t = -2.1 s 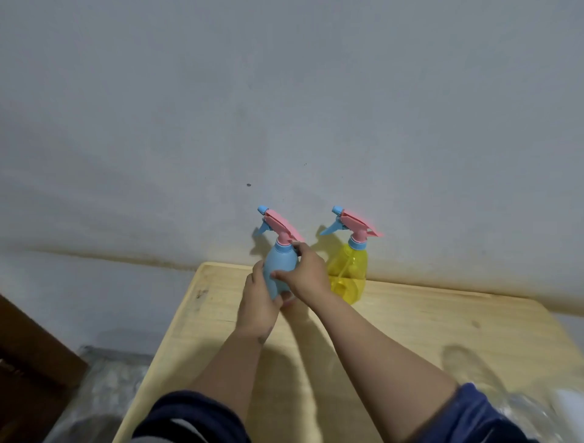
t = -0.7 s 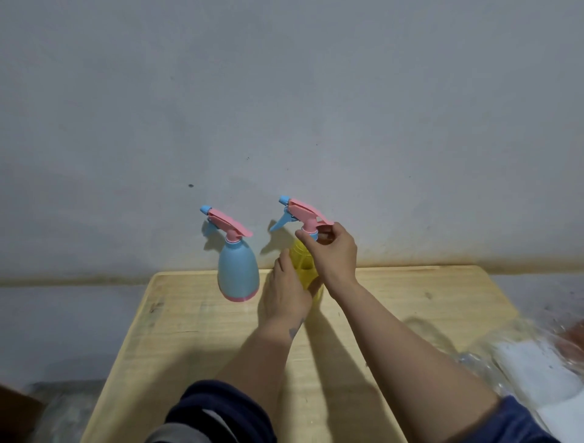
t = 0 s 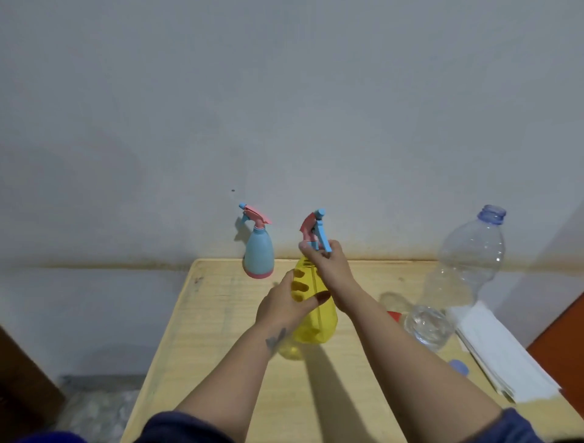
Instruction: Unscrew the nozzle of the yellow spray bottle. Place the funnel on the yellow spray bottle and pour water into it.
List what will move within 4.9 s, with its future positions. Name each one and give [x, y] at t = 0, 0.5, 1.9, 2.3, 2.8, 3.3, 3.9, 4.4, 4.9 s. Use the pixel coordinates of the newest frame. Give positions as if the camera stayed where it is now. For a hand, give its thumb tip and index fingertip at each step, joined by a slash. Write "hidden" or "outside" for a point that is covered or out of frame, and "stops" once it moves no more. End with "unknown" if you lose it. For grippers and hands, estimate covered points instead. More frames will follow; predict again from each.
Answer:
yellow spray bottle: [313, 301] [311, 326] [299, 338] [298, 340] [298, 343] [297, 344] [298, 341] [298, 343] [294, 346]
pink and blue spray nozzle with tube: [313, 227] [329, 247] [352, 289] [333, 315] [327, 318] stops
red funnel: [394, 316] [394, 316] [394, 316] [394, 316] [391, 323] [381, 321] [319, 275] [301, 300] [300, 299]
left hand: [330, 290]/[305, 275] [334, 324]/[300, 288] [319, 342]/[283, 310] [318, 346]/[283, 315] [318, 352]/[283, 317] [318, 353]/[283, 317] [320, 354]/[284, 313] [316, 353]/[282, 317] [317, 356]/[278, 323]
right hand: [302, 241]/[312, 242] [312, 260]/[327, 260] [352, 287]/[355, 303] [345, 315]/[343, 328] [368, 328]/[381, 318] [367, 319]/[395, 308] [309, 282]/[337, 254] [292, 328]/[325, 278] [414, 324]/[441, 301]

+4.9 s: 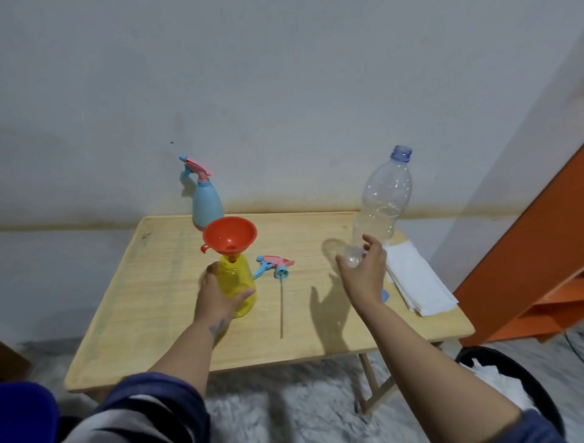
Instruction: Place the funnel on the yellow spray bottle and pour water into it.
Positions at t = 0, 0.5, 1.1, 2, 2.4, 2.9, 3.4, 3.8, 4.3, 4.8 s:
clear plastic water bottle: [380, 208] [380, 214] [354, 217] [354, 283] [356, 284] [359, 283] [361, 281] [362, 280] [364, 277] [354, 278]
left hand: [256, 290]/[221, 266] [254, 292]/[224, 266] [257, 291]/[225, 265] [249, 275]/[229, 254] stops
right hand: [338, 255]/[363, 235] [350, 239]/[404, 212] [341, 236]/[381, 188] [339, 287]/[316, 212] [336, 284]/[309, 214] [336, 282]/[307, 213] [339, 279]/[307, 211] [340, 278]/[306, 209] [342, 276]/[308, 209] [336, 281]/[329, 210]

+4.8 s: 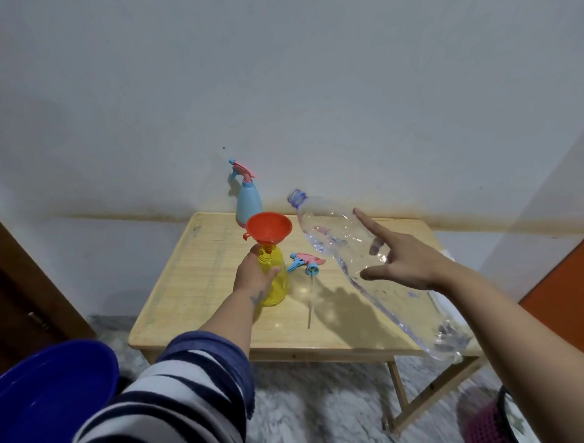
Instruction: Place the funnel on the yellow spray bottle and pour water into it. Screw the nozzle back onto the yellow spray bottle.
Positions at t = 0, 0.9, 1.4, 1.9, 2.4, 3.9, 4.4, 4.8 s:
pink and blue spray nozzle with tube: [308, 261] [308, 261] [308, 261] [308, 261] [308, 261] [304, 259] [304, 160] [290, 143]
red funnel: [268, 228] [268, 228] [268, 228] [267, 229] [304, 203] [313, 246] stops
clear plastic water bottle: [374, 268] [408, 217] [405, 212] stops
right hand: [358, 272]/[355, 205] [387, 232]/[421, 208] [370, 272]/[417, 250] [252, 249]/[292, 216] [287, 208]/[328, 193] [304, 259]/[309, 268] [300, 178]/[300, 175] [285, 157]/[283, 156]

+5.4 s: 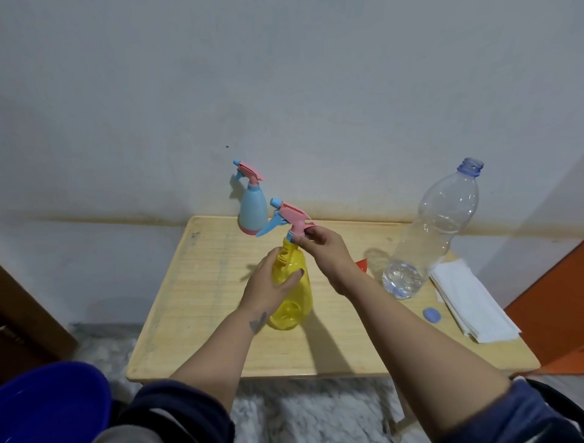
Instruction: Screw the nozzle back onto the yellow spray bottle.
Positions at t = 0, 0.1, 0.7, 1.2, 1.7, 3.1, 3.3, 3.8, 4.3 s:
yellow spray bottle: [290, 287] [292, 291] [301, 287] [295, 284] [290, 283] [290, 282] [285, 276] [290, 274] [294, 272]
pink and blue spray nozzle with tube: [292, 217] [289, 217] [295, 195] [299, 202] [306, 196] [305, 199] [295, 197] [306, 189] [309, 188]
left hand: [303, 268]/[289, 248] [306, 265]/[295, 249] [309, 251]/[312, 246] [310, 251]/[304, 238] [308, 250]/[299, 236] [309, 253]/[297, 238] [303, 248]/[286, 230] [305, 241]/[293, 227] [307, 242]/[295, 227]
right hand: [292, 237]/[290, 232] [293, 235]/[289, 229] [307, 216]/[293, 217] [297, 220]/[294, 216] [302, 218]/[299, 213] [280, 220]/[294, 213] [295, 211]/[281, 210] [283, 215]/[285, 208] [284, 210]/[292, 202]

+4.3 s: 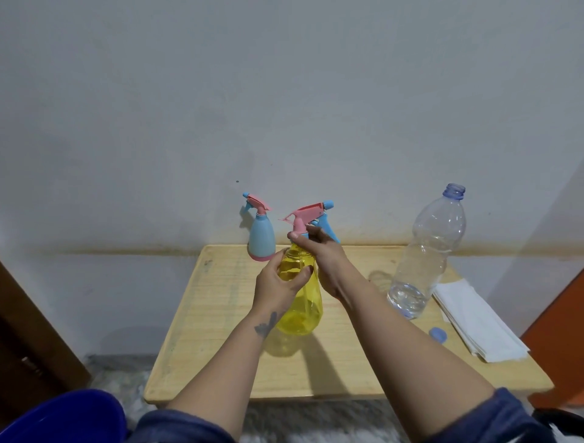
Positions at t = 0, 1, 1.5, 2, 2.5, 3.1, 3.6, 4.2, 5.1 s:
yellow spray bottle: [298, 292] [299, 305] [328, 330] [398, 423] [385, 434] [358, 384] [312, 321] [313, 255] [308, 237]
pink and blue spray nozzle with tube: [308, 216] [304, 228] [331, 249] [356, 330] [342, 337] [334, 296] [321, 247] [318, 201] [309, 197]
left hand: [309, 264]/[298, 251] [318, 277]/[311, 263] [343, 301]/[332, 289] [288, 339]/[272, 327] [281, 340]/[270, 325] [264, 331]/[254, 317] [302, 333]/[296, 299] [322, 266]/[304, 244] [309, 253]/[295, 238]
right hand: [288, 236]/[295, 228] [298, 248]/[296, 246] [319, 245]/[310, 246] [342, 324]/[347, 342] [330, 328]/[336, 354] [324, 287]/[330, 314] [313, 233]/[307, 254] [301, 235]/[318, 232] [306, 231]/[322, 216]

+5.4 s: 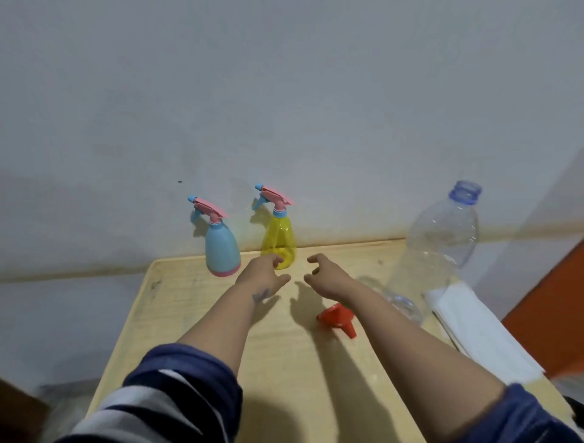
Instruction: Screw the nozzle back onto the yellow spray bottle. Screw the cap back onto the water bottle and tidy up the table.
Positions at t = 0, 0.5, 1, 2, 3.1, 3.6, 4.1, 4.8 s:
red funnel: [338, 318] [338, 318] [338, 318] [338, 318] [338, 318] [390, 383] [375, 349] [373, 249]
clear plastic water bottle: [432, 256] [423, 264] [413, 257] [413, 263] [418, 265] [408, 255] [408, 244] [424, 205]
blue bottle cap: [438, 366] [438, 366] [446, 339] [484, 186] [476, 190] [455, 187] [462, 172] [452, 142]
left hand: [290, 275]/[280, 258] [483, 253]/[415, 202] [467, 249]/[422, 208] [464, 250]/[419, 208] [483, 255]/[415, 207] [448, 411]/[399, 327] [427, 384]/[384, 334] [404, 254]/[370, 240]
right hand: [306, 275]/[310, 259] [443, 346]/[418, 321] [448, 337]/[431, 327] [478, 182]/[445, 176] [450, 181]/[468, 185] [424, 285]/[450, 229] [428, 274]/[443, 236] [425, 214]/[448, 193]

